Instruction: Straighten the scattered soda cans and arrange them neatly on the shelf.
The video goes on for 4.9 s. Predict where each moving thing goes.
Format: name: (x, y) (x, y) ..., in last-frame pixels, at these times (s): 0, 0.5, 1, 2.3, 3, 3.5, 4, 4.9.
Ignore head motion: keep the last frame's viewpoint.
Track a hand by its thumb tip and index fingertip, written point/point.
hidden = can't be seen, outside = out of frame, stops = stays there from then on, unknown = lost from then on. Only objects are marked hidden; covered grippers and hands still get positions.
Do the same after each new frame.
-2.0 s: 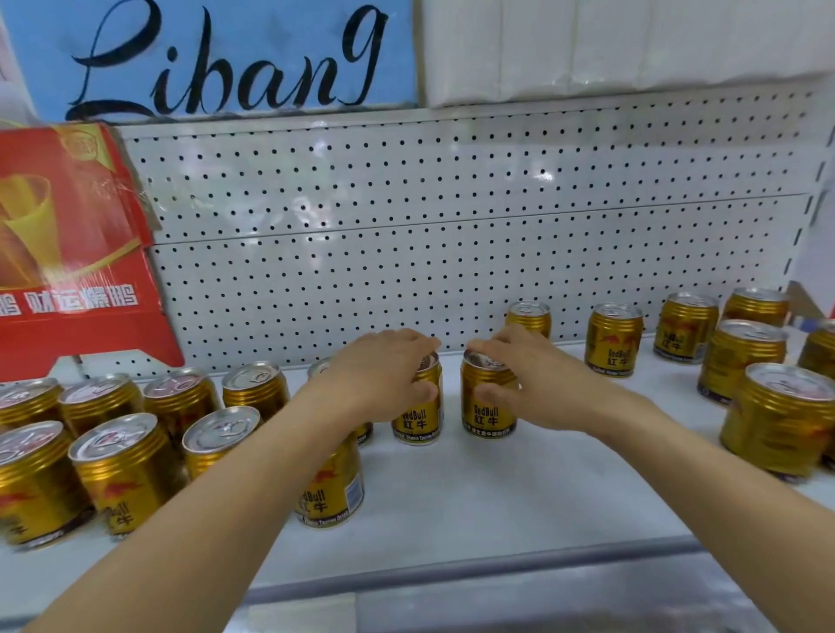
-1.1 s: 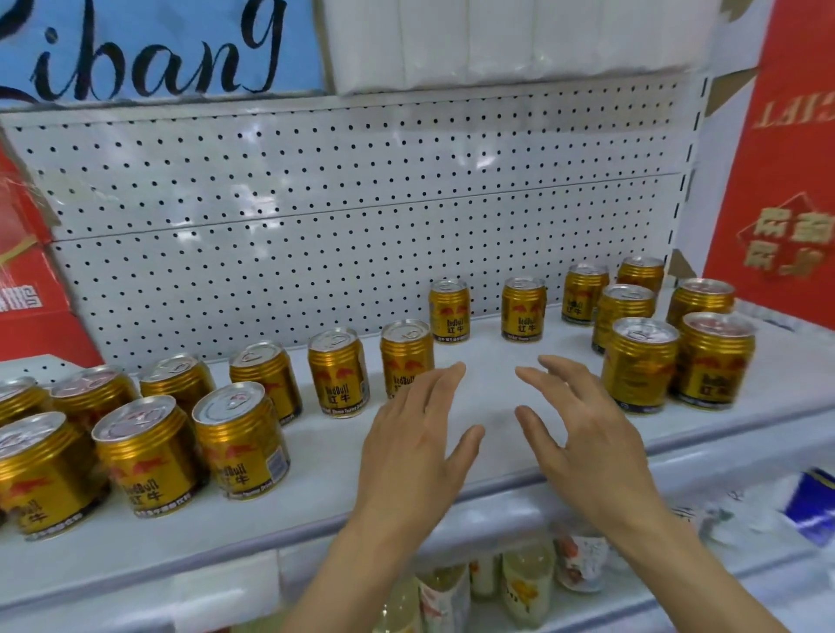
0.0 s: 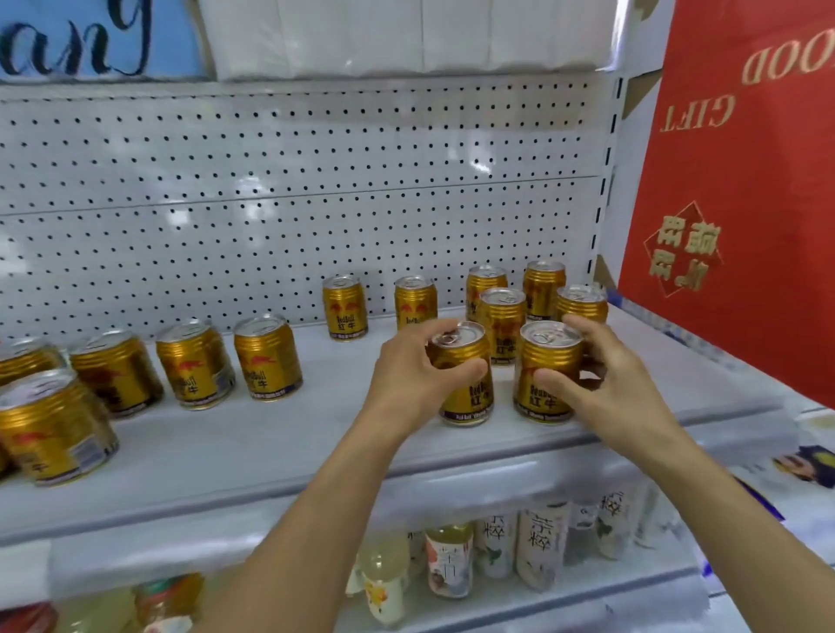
gold Red Bull can: (462, 375) (251, 403) (150, 421) (114, 421) (155, 404) stops
gold Red Bull can: (547, 371) (339, 391) (236, 405) (223, 407) (236, 396) stops
gold Red Bull can: (344, 307) (344, 307) (344, 307) (344, 307) (344, 307) (340, 310) (332, 337) (339, 328)
gold Red Bull can: (416, 301) (416, 301) (416, 301) (416, 301) (416, 301) (414, 311) (403, 335) (403, 343)
left hand: (485, 360)/(456, 315) (269, 389)/(258, 332) (165, 411)/(172, 357) (139, 416)/(174, 358) (344, 286)/(345, 254) (358, 301)/(353, 275) (353, 325)/(356, 295) (394, 316)/(390, 261)
right hand: (534, 375)/(558, 312) (325, 392)/(358, 328) (219, 410)/(256, 339) (206, 413)/(241, 340) (388, 292)/(392, 261) (398, 296)/(399, 265) (383, 322)/(384, 282) (409, 311)/(402, 270)

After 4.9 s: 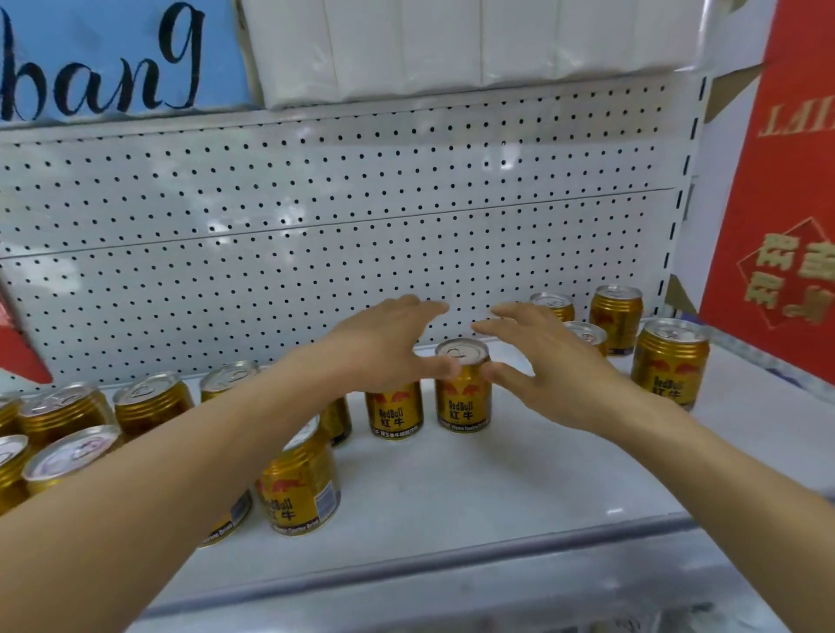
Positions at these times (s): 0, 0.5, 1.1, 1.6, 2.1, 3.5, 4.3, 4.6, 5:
gold Red Bull can: (463, 385) (463, 385) (463, 385) (463, 385) (463, 385) (467, 366) (471, 370) stops
gold Red Bull can: (586, 341) (580, 372) (579, 385) (419, 435) (400, 455) stops
gold Red Bull can: (669, 363) (660, 365) (651, 382) (546, 416) (491, 438) (485, 443) stops
gold Red Bull can: (552, 308) (552, 308) (552, 308) (552, 308) (552, 308) (554, 329) (556, 369) (563, 370) (557, 366)
left hand: (464, 364)/(454, 297) (617, 366)/(596, 321) (609, 373)/(593, 324) (449, 431)/(441, 366) (421, 447)/(423, 379) (485, 363)/(484, 335) (488, 358)/(491, 328) stops
right hand: (480, 358)/(469, 308) (669, 338)/(660, 293) (659, 366)/(653, 324) (545, 409)/(535, 356) (476, 435)/(468, 382) (535, 313)/(535, 288) (549, 360)/(518, 331) (549, 340)/(521, 322) (602, 314)/(586, 287)

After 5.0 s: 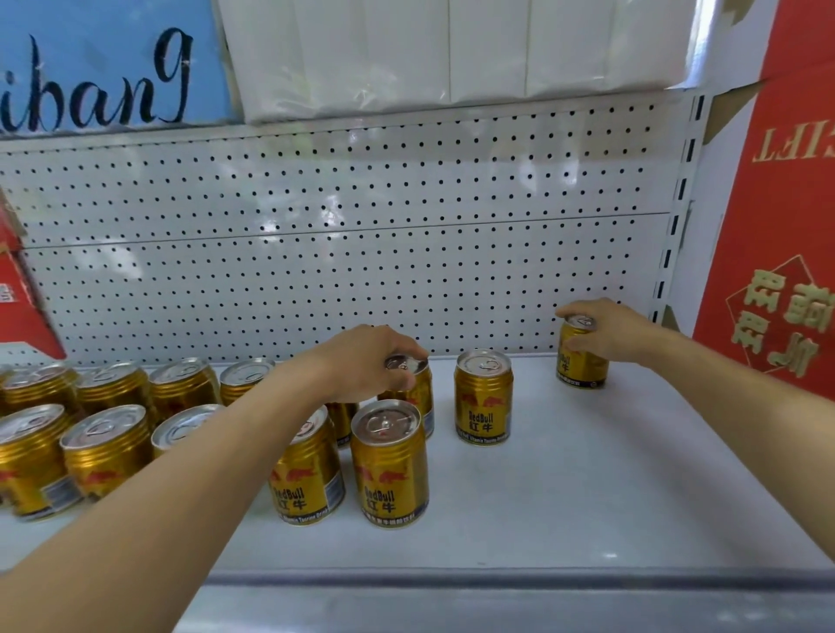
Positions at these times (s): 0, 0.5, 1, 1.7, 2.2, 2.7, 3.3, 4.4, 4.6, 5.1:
gold Red Bull can: (108, 452) (108, 452) (108, 452) (108, 452) (108, 452) (108, 452) (108, 452) (108, 452) (108, 452) (91, 466)
gold Red Bull can: (188, 432) (188, 432) (188, 432) (188, 432) (188, 432) (188, 432) (202, 474) (186, 458) stops
gold Red Bull can: (307, 470) (307, 470) (307, 470) (307, 470) (307, 470) (306, 465) (304, 445) stops
gold Red Bull can: (583, 351) (552, 409) (506, 463) (506, 459) (510, 457) (528, 445) stops
gold Red Bull can: (35, 461) (35, 461) (35, 461) (35, 461) (35, 461) (35, 461) (35, 461) (35, 461) (18, 470) (11, 467)
left hand: (415, 374)/(428, 351) (432, 373)/(435, 360) (420, 473)/(432, 391) (433, 463)/(435, 379) (390, 444)/(392, 366) (313, 470)/(330, 386) (213, 486)/(226, 388) (20, 406)/(64, 367) (17, 467)/(51, 385) outside/(17, 376)
right hand: (565, 342)/(555, 312) (546, 397)/(524, 351) (499, 467)/(471, 407) (492, 458)/(471, 414) (482, 456)/(470, 404) (378, 468)/(363, 398) (299, 464)/(307, 376) (128, 439)/(154, 373) (48, 483)/(78, 397) (53, 474)/(75, 406)

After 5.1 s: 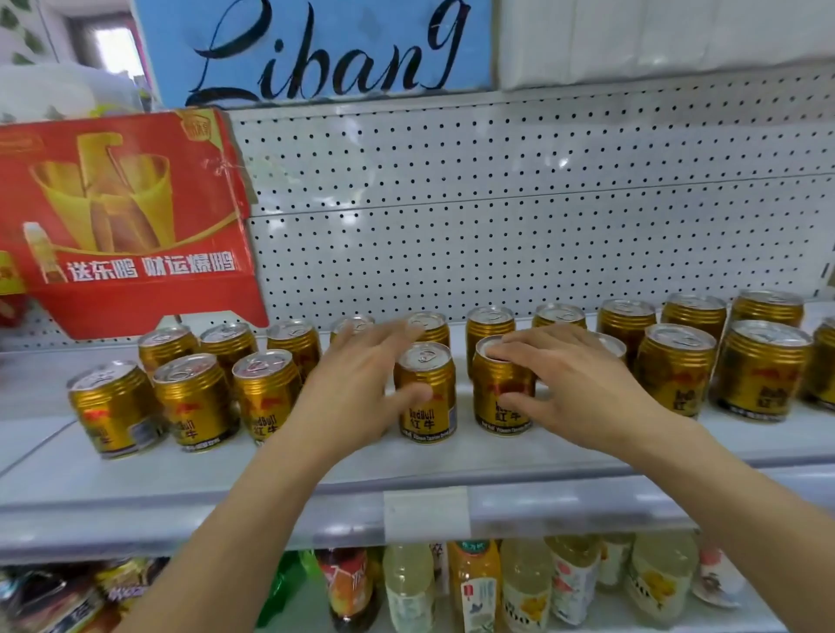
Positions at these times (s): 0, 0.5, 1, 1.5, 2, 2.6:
gold Red Bull can: (349, 387) (349, 387) (349, 387) (354, 397) (359, 410) (359, 410)
gold Red Bull can: (269, 394) (269, 394) (269, 394) (271, 400) (255, 400) (250, 407)
left hand: (432, 377)/(425, 312) (352, 334)/(363, 316) (340, 314)/(349, 301) (288, 378)/(296, 338) (182, 368)/(195, 343) (166, 365)/(186, 327)
right hand: (495, 391)/(480, 336) (423, 325)/(410, 316) (405, 310)/(402, 310) (318, 383)/(324, 353) (219, 372)/(228, 331) (206, 391)/(210, 345)

